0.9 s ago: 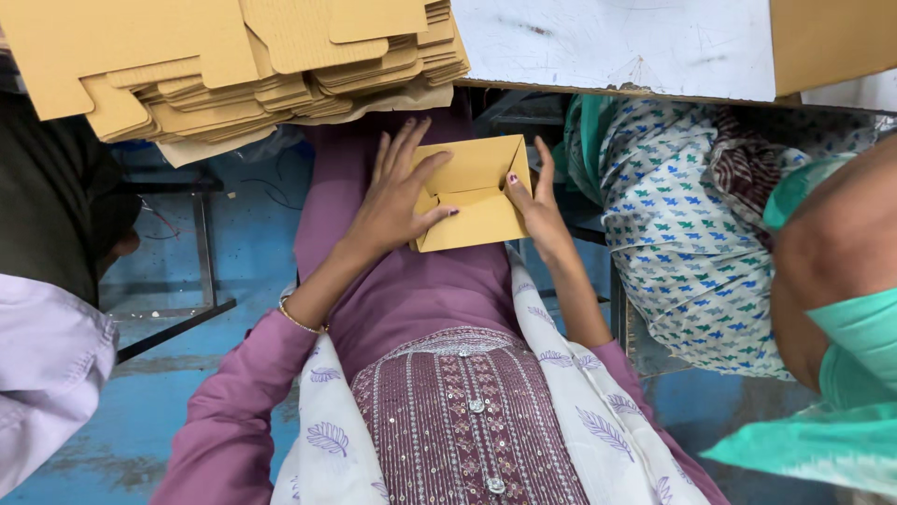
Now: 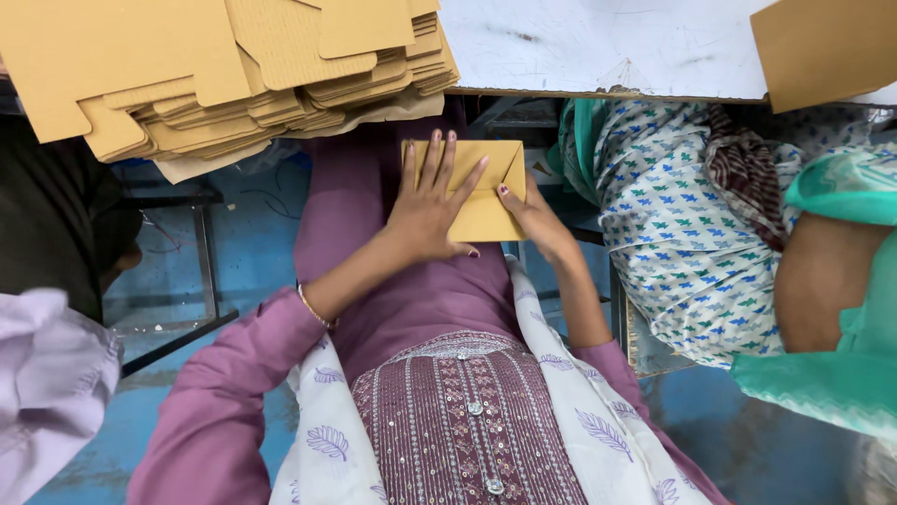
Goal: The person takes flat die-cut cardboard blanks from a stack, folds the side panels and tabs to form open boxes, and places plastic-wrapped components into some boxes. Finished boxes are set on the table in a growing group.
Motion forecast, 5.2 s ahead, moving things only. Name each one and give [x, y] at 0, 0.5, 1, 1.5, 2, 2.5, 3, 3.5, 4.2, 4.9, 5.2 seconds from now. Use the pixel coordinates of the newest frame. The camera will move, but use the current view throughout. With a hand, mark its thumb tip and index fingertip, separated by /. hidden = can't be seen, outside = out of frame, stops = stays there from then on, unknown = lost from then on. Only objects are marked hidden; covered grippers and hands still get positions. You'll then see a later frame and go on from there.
brown cardboard box: [467, 191] [475, 179] [544, 136] [508, 156] [515, 184] [510, 178] [507, 194] [534, 166] [523, 162] [502, 202] [497, 195]
left hand: [473, 255]/[480, 159] [491, 228]/[509, 124] [390, 114]/[410, 107] [330, 167]/[366, 127] [351, 199]/[386, 156] [341, 182]/[361, 157] [373, 207]/[406, 164] [384, 202]/[397, 149] [394, 183]/[416, 162] [362, 170]/[394, 158] [356, 173]/[385, 162]
right hand: [501, 190]/[506, 168] [573, 192]/[548, 184] [756, 416]/[762, 352] [642, 239]/[623, 199] [483, 289]/[451, 240] [499, 260]/[474, 212] [458, 244]/[438, 192] [500, 287]/[490, 215] [451, 230]/[477, 158] [491, 235]/[477, 165] [494, 239]/[477, 182]

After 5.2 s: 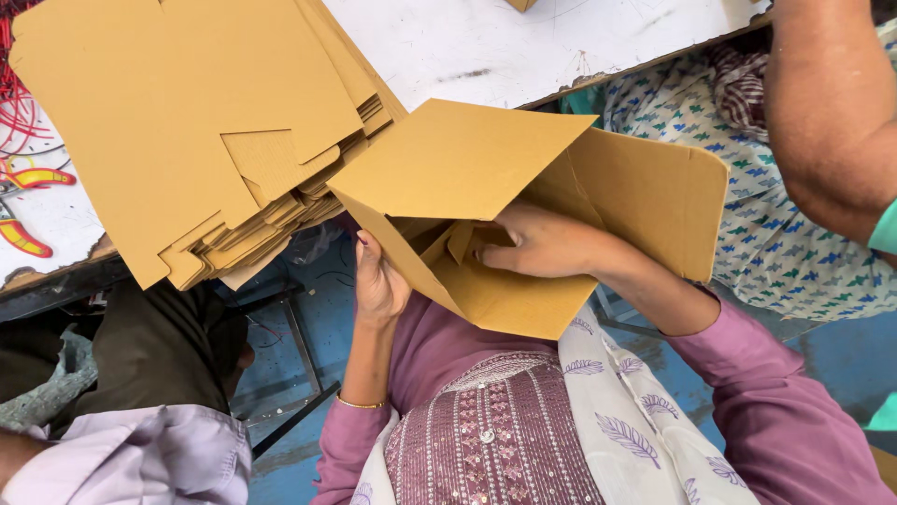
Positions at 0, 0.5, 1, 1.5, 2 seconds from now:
brown cardboard box: [484, 215] [564, 153] [533, 34] [546, 7] outside
left hand: [364, 236]/[385, 218] [419, 195]/[425, 166] [508, 192]/[522, 188] [498, 213]/[514, 206] [490, 220]/[508, 211]
right hand: [486, 255]/[457, 210] [524, 285]/[484, 200] [572, 146]/[544, 129] [537, 130]/[559, 104] [540, 112]/[552, 93]

